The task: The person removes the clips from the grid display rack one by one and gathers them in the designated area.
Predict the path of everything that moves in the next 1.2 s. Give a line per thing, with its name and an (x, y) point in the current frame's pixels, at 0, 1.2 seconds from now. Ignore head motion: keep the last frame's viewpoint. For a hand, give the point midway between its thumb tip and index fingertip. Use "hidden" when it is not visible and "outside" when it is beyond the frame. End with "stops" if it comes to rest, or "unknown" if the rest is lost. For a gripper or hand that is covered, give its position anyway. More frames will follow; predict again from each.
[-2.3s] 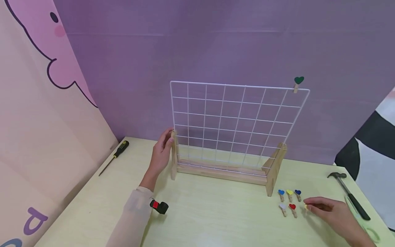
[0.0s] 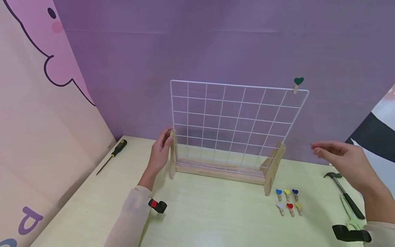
right hand: (315, 148) (317, 81)

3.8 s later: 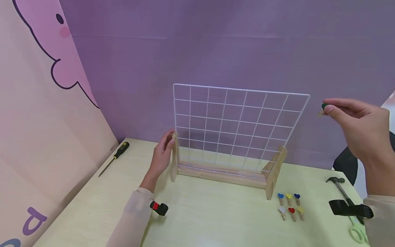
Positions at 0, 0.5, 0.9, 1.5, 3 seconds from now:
green heart wooden clip: (323, 108) (317, 135) (312, 156) (311, 191) (309, 212)
right hand: (328, 107) (321, 134) (315, 154) (312, 184) (311, 204)

